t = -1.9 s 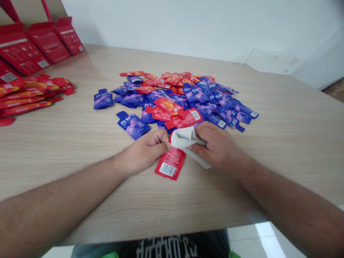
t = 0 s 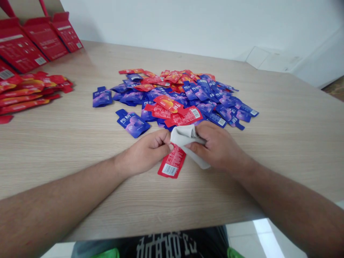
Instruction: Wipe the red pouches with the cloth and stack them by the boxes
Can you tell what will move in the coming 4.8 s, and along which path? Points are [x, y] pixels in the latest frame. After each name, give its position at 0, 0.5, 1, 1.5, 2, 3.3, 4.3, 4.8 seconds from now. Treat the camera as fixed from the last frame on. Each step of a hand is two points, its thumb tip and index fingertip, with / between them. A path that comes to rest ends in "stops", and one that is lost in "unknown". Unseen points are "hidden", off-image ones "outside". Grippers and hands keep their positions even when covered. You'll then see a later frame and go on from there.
white cloth: [186, 139] [173, 163] [185, 138] [176, 153] [185, 140] [195, 134] [200, 124] [197, 125]
red pouch: [173, 158] [171, 147] [172, 156] [171, 155] [171, 156] hidden hidden hidden
left hand: [177, 148]/[169, 151] [174, 142]/[166, 144] stops
right hand: [186, 143]/[194, 142] [183, 163]/[187, 161] [187, 144]/[194, 142] [184, 156]/[189, 154] [185, 145]/[192, 142] [191, 133]/[199, 135] [199, 118]/[200, 115] [197, 119]/[198, 118]

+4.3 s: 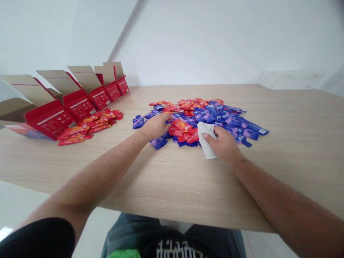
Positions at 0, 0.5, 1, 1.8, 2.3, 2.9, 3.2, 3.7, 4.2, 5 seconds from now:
white cloth: [206, 140] [204, 140] [204, 141] [198, 158] [201, 155] [196, 146] [191, 153] [195, 147] [185, 165] [186, 162]
red pouch: [175, 131] [175, 131] [161, 125] [185, 155] [187, 155] [188, 157] [186, 161] [186, 159] [186, 153] [187, 151]
left hand: [168, 126]/[172, 120] [169, 129]/[167, 126] [158, 115]/[153, 116] [186, 138]/[183, 140] [186, 147]/[181, 150] stops
right hand: [204, 135]/[206, 133] [202, 136]/[204, 135] [202, 135]/[203, 132] [191, 152]/[190, 152] [195, 147]/[198, 147] [197, 154]/[198, 149] [196, 157]/[196, 153] [197, 153]/[199, 151] [195, 162]/[195, 159] [195, 162]/[195, 159]

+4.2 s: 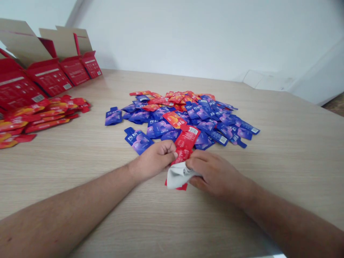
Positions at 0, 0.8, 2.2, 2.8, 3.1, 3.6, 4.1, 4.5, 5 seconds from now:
white cloth: [178, 175] [180, 170] [182, 172] [190, 154] [191, 154] [185, 163] [183, 168] [183, 166] [190, 153]
red pouch: [180, 161] [181, 158] [181, 161] [180, 169] [181, 169] [178, 174] [178, 171] [178, 171] [180, 169]
right hand: [191, 170]/[191, 166] [191, 171]/[191, 167] [193, 169]/[195, 168] [194, 161]/[196, 160] [194, 161]/[195, 159] [192, 166]/[194, 164] [193, 168]/[194, 166] [192, 167]/[194, 165] [194, 161]/[195, 159]

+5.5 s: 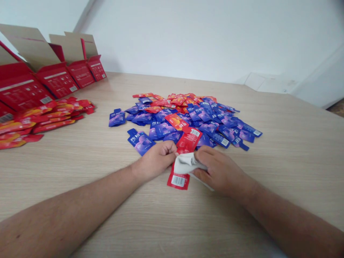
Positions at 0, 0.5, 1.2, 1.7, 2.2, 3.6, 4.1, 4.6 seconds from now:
white cloth: [187, 164] [180, 183] [185, 167] [182, 175] [181, 181] [183, 174] [183, 181] [184, 174]
red pouch: [180, 174] [180, 165] [181, 166] [182, 160] [182, 163] [182, 159] stops
right hand: [194, 169]/[195, 167] [191, 179]/[192, 177] [192, 171]/[194, 167] [191, 177]/[192, 173] [190, 177]/[191, 174] [192, 175]/[194, 170] stops

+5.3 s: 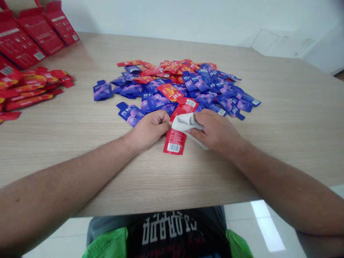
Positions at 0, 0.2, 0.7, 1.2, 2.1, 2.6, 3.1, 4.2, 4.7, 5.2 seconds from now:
white cloth: [186, 125] [177, 149] [178, 141] [182, 132] [177, 145] [179, 139] [184, 129] [195, 127] stops
red pouch: [176, 138] [175, 133] [176, 131] [175, 139] [175, 131] [175, 133] [175, 139] [178, 131] stops
left hand: [175, 126]/[169, 127] [174, 125]/[169, 126] [175, 125]/[169, 127] [175, 126]/[169, 127] [174, 125]/[169, 127] [173, 125]/[169, 126] [174, 125]/[169, 127] [176, 223]/[192, 219] unknown
right hand: [188, 132]/[193, 129] [186, 146]/[188, 142] [185, 143]/[189, 140] [187, 137]/[191, 134] [186, 146]/[188, 143] [187, 142]/[190, 139] [187, 135]/[192, 131] [189, 120]/[187, 119] [188, 123]/[187, 120] [191, 120]/[190, 119]

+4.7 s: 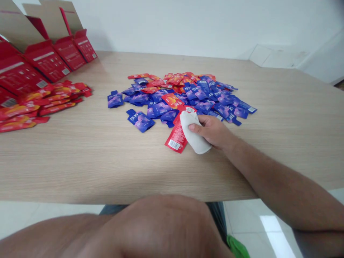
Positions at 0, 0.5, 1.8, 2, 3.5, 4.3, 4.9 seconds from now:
white cloth: [193, 133] [194, 131] [193, 130] [193, 124] [186, 127] [188, 124] [176, 146]
right hand: [186, 127]/[185, 125] [188, 124]/[188, 124] [188, 127]/[191, 123] [190, 125]/[196, 122] [187, 134]/[191, 131] [188, 132]/[192, 129] [184, 143]/[187, 140]

